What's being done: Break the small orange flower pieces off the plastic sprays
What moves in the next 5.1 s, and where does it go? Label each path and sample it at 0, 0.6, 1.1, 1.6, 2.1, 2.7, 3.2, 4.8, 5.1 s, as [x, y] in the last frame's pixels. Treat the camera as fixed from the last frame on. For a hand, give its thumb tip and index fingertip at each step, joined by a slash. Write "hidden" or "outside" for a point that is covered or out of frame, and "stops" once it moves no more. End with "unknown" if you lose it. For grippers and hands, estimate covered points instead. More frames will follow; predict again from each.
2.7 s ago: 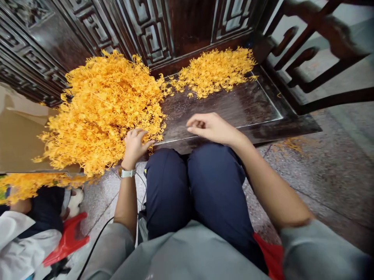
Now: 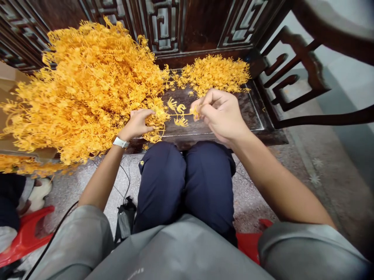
orange plastic flower spray: hidden hidden hidden hidden hidden [170, 120] [182, 117] [229, 109] [244, 112]
orange plastic flower spray: [174, 114] [190, 116] [163, 121] [163, 121] [163, 121] hidden hidden hidden hidden
small orange flower piece: hidden hidden [273, 118] [214, 125] [207, 125] hidden hidden hidden hidden
left hand: [157, 127]/[156, 116] [153, 118]/[153, 107] [156, 131]/[151, 109] [160, 127]/[155, 116] [166, 123]/[163, 125] [175, 114]/[171, 111] [171, 122]/[164, 111] [151, 122]/[149, 112] [153, 117]/[144, 124]
right hand: [192, 107]/[208, 112] [223, 114]/[238, 122] [270, 108]/[282, 124] [212, 123]/[215, 116] [206, 131]/[207, 124] [174, 114]/[180, 121] [196, 117]/[198, 124] [277, 104]/[273, 117] [302, 111]/[296, 125]

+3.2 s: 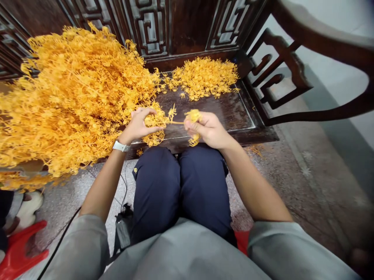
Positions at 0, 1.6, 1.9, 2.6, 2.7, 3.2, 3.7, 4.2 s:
orange plastic flower spray: [172, 123] [218, 112] [234, 115] [297, 106] [282, 97] [244, 73] [225, 87] [266, 86]
left hand: [163, 127]/[156, 115] [144, 128]/[141, 118] [145, 123]/[137, 130] [161, 110]/[154, 101] [193, 118]/[187, 106] [216, 113]/[205, 110] [169, 113]/[158, 122] [166, 107]/[162, 100]
right hand: [186, 122]/[190, 129] [263, 106]/[261, 118] [287, 112]/[283, 125] [341, 101]/[340, 118] [370, 85]/[353, 109] [330, 46]/[319, 68] [312, 57]/[277, 84] [311, 51]/[288, 78]

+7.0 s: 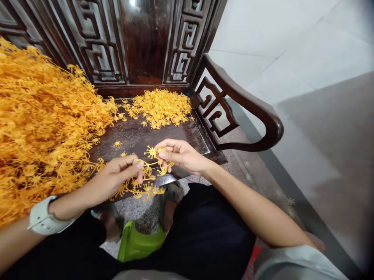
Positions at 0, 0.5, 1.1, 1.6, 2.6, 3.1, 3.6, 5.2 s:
orange plastic flower spray: [143, 173] [137, 182] [141, 201] [140, 196] hidden [137, 178] [134, 176] [117, 188]
small orange flower piece: hidden hidden hidden [198, 196] [200, 140] [179, 172] hidden hidden
left hand: [146, 164]/[142, 178] [151, 178]/[137, 193] [146, 214]/[134, 227] [138, 209]/[130, 217] unknown
right hand: [158, 155]/[156, 153] [163, 152]/[171, 148] [190, 122]/[198, 124] [204, 209]/[190, 195] [192, 138]/[193, 145] [177, 176]/[173, 175] [158, 153]/[155, 150] [189, 139]/[178, 140]

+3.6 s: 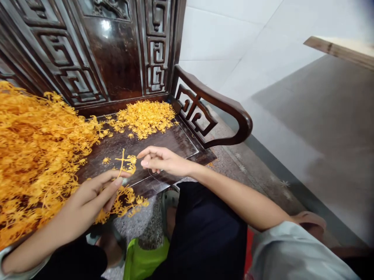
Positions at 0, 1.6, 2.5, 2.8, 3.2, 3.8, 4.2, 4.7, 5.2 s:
orange plastic flower spray: [122, 191] [103, 206] [118, 205] [121, 205] [124, 200] [122, 212] [112, 229] [114, 224] [121, 212]
small orange flower piece: hidden hidden hidden hidden hidden [144, 170] [158, 179] hidden hidden
left hand: [123, 179]/[129, 175] [105, 194]/[107, 205] [123, 192]/[125, 202] [128, 191]/[128, 205] [129, 183]/[134, 188] [130, 187]/[127, 202] [110, 191]/[115, 205] [116, 191]/[121, 203] [117, 181]/[122, 183]
right hand: [140, 164]/[140, 161] [164, 146]/[158, 148] [184, 123]/[179, 129] [172, 139]/[176, 137] [154, 169]/[149, 161] [138, 167]/[148, 171] [160, 184]/[161, 181] [172, 131]/[170, 130] [146, 177]/[146, 170]

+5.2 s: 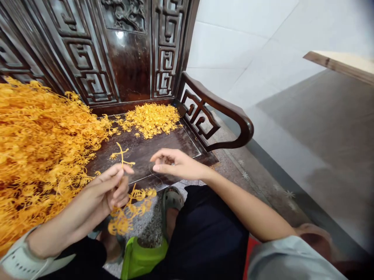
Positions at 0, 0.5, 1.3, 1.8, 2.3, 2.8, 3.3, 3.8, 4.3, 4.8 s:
orange plastic flower spray: [129, 198] [132, 182] [137, 179] [138, 183] [127, 179] [130, 184] [130, 179] [131, 181] [132, 181] [134, 171]
left hand: [126, 171]/[131, 173] [121, 152]/[131, 153] [135, 168]/[135, 170] [135, 167]/[135, 171] [117, 152]/[121, 155] [114, 148]/[116, 153] [114, 149]/[117, 154] [117, 151]/[121, 156] [116, 151]/[118, 155] [103, 140]/[122, 148]
right hand: [152, 169]/[152, 164] [132, 178]/[135, 178] [142, 176]/[146, 176] [154, 175]/[156, 155] [149, 184]/[145, 168] [152, 187]/[145, 171] [158, 187]/[147, 174] [146, 197]/[146, 193] [151, 191]/[144, 186] [144, 169]/[137, 164]

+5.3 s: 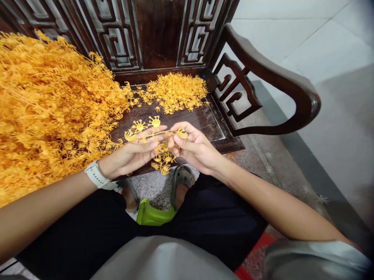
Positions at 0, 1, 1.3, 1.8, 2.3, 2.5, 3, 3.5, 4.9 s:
orange plastic flower spray: [157, 140] [152, 128] [144, 135] [128, 131] [151, 130] [154, 134] [150, 146] [133, 143] [148, 141]
small orange flower piece: hidden hidden [160, 171] [174, 13] hidden hidden hidden hidden hidden
left hand: [158, 143]/[166, 129] [163, 131]/[158, 145] [145, 137]/[139, 139] [134, 112]/[131, 122] [159, 133]/[155, 132] [158, 138]/[158, 137] [155, 129]/[141, 145] [133, 118]/[122, 132] [155, 136]/[150, 145]
right hand: [172, 139]/[172, 131] [164, 143]/[160, 143] [170, 167]/[158, 183] [208, 87]/[201, 83] [161, 132]/[162, 131] [155, 140]/[158, 143] [153, 147]/[158, 157] [146, 212]/[159, 211] [160, 136]/[165, 144]

